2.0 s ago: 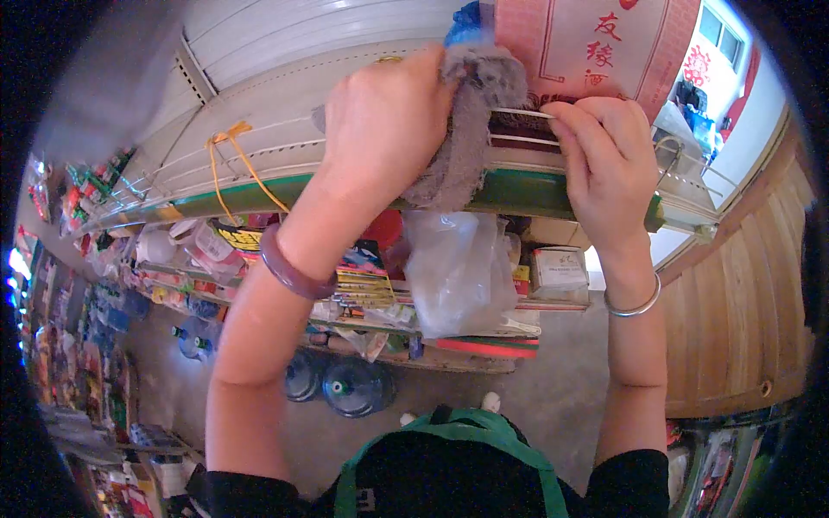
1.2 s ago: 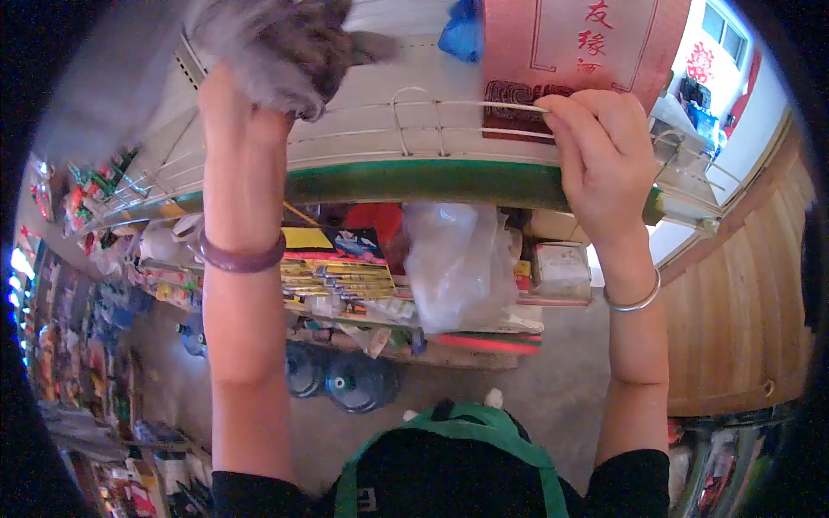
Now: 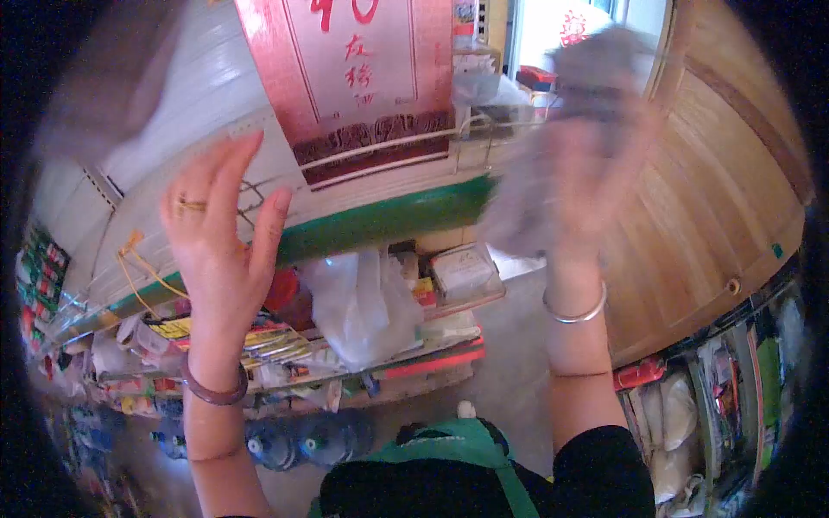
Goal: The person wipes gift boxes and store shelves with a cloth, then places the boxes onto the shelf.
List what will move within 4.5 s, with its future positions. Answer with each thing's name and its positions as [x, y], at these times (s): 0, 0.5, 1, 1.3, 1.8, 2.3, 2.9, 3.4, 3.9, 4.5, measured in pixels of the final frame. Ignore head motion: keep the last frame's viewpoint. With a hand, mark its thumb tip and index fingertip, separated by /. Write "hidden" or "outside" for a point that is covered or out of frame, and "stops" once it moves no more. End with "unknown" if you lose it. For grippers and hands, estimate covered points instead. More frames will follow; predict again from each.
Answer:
gray cleaning cloth: [570, 136] [478, 146] [646, 124] [207, 368] [67, 326] [89, 310] [93, 307] [89, 365] [77, 323] [94, 304]
left hand: [283, 196]/[271, 147] [272, 197]/[266, 179] [257, 227]/[227, 182] [194, 345]/[229, 305] [77, 326]/[63, 324] [89, 313]/[79, 303] [93, 310]/[88, 298] [66, 362]/[69, 351] [83, 332]/[74, 322] [95, 305]/[91, 299]
right hand: [531, 124]/[570, 78] [470, 78]/[483, 71] [739, 93]/[677, 24] [196, 402]/[150, 339] [137, 288]/[113, 257] [100, 285]/[94, 273] stops

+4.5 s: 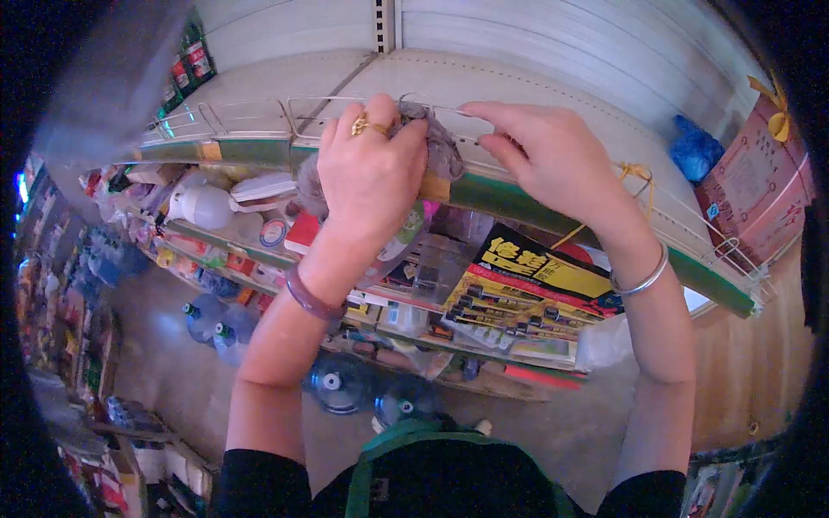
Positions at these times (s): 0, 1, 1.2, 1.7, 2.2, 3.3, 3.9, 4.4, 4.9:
gray cleaning cloth: [414, 142] [416, 146] [366, 143] [387, 156] [419, 153] [399, 138] [321, 66] [408, 127] [273, 83]
left hand: [414, 145]/[416, 132] [410, 143]/[412, 133] [401, 147]/[402, 137] [377, 163]/[388, 145] [414, 156]/[435, 131] [438, 96]/[431, 94] [315, 6]/outside [445, 88]/[438, 87] [266, 37]/[274, 29]
right hand: [490, 140]/[470, 107] [484, 148]/[468, 109] [491, 150]/[474, 111] [492, 149]/[476, 112] [487, 149]/[475, 109] [510, 135]/[503, 125] [509, 134]/[492, 121] [509, 132]/[494, 119] [508, 134]/[487, 114]

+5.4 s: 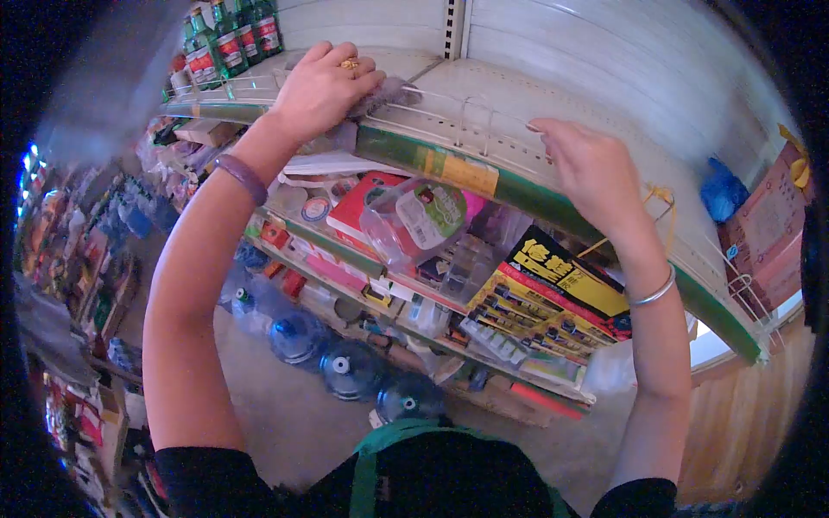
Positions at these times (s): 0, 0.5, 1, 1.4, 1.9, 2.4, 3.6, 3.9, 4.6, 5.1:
gray cleaning cloth: [369, 101] [320, 109] [384, 110] [349, 123] [339, 109] [342, 136] [278, 112] [273, 83] [269, 103] [270, 101]
left hand: [359, 91]/[377, 73] [312, 80]/[306, 70] [397, 113]/[398, 103] [351, 116]/[345, 111] [345, 109]/[344, 100] [342, 119]/[343, 106] [277, 116]/[275, 109] [272, 84]/[264, 76] [273, 84]/[276, 70] [274, 79]/[275, 70]
right hand: [554, 145]/[540, 127] [549, 141]/[538, 125] [547, 141]/[537, 127] [546, 141]/[537, 127] [545, 141]/[533, 124] [544, 140]/[532, 123] [484, 91]/[480, 74] [321, 82]/[321, 72] [316, 80]/[315, 82] [318, 81]/[314, 82]

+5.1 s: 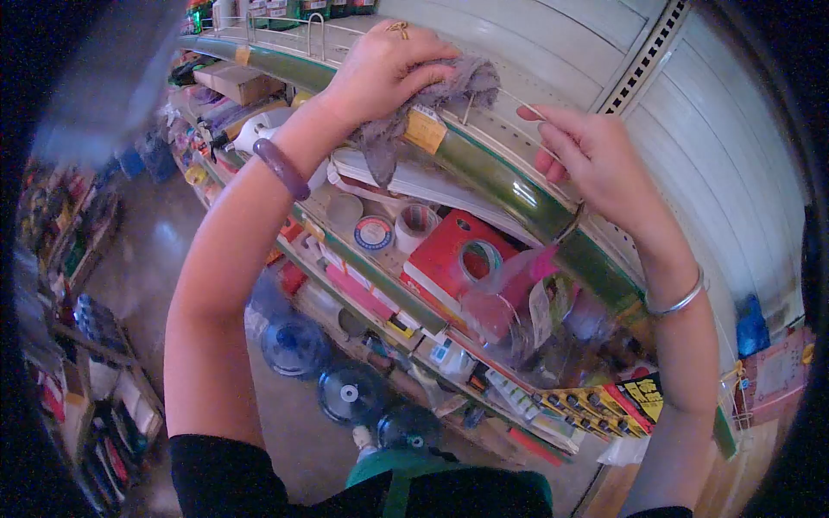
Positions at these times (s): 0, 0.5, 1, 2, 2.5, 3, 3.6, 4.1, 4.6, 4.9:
gray cleaning cloth: [425, 101] [435, 95] [458, 102] [368, 84] [441, 99] [447, 114] [440, 125] [363, 106] [422, 130] [346, 110]
left hand: [451, 71]/[452, 55] [442, 65]/[432, 57] [457, 80]/[470, 63] [337, 7]/[335, 4] [460, 60]/[452, 56] [491, 66]/[473, 55] [476, 52]/[471, 41] [351, 11]/[338, 7] [435, 125]/[431, 120] [333, 66]/[332, 58]

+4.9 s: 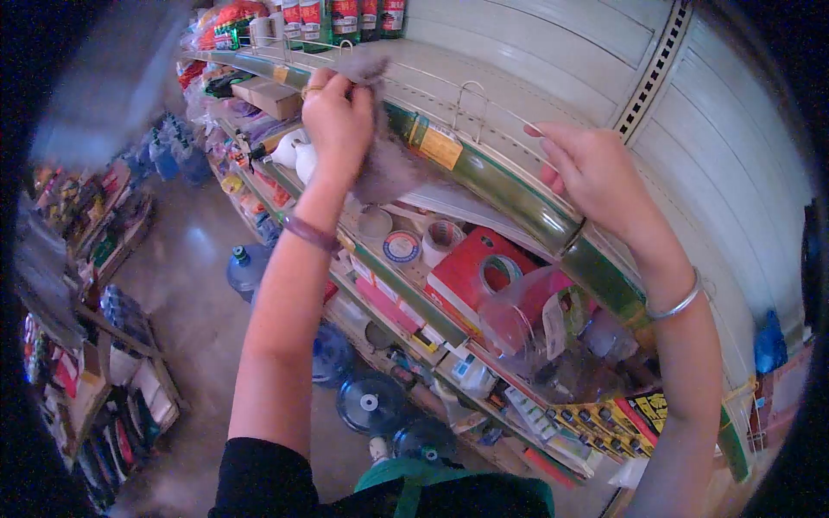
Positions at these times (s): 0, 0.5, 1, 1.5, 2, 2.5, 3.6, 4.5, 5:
gray cleaning cloth: [373, 129] [335, 106] [336, 111] [337, 118] [336, 139] [335, 119] [332, 143] [329, 121] [327, 118]
left hand: [362, 89]/[361, 82] [341, 76]/[343, 73] [341, 89]/[339, 86] [339, 94]/[337, 91] [341, 105]/[339, 101] [341, 76]/[336, 71] [330, 97]/[327, 94] [336, 67]/[330, 64] [331, 58]/[324, 52]

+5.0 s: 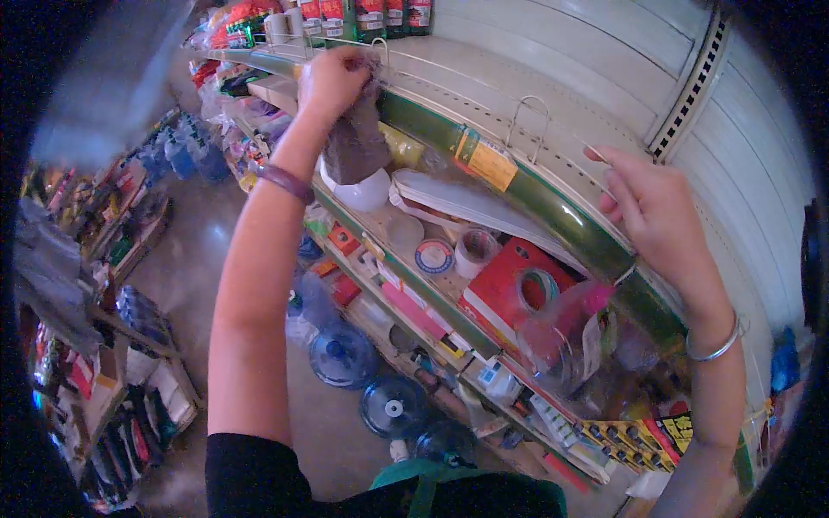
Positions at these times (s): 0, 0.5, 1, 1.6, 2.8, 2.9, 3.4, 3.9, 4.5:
gray cleaning cloth: [356, 123] [365, 67] [337, 65] [373, 112] [610, 344] [652, 368] [724, 466] outside outside
left hand: [359, 57]/[351, 50] [362, 50]/[362, 38] [338, 50]/[324, 51] [371, 88]/[365, 85] [536, 415]/[553, 383] [528, 409]/[544, 382] [509, 437]/[522, 417] outside/[533, 511] outside
right hand: [611, 178]/[593, 153] [610, 186]/[593, 156] [616, 178]/[594, 151] [614, 177]/[594, 153] [641, 354]/[648, 338] [682, 386]/[690, 372] [730, 471]/[733, 467] outside outside

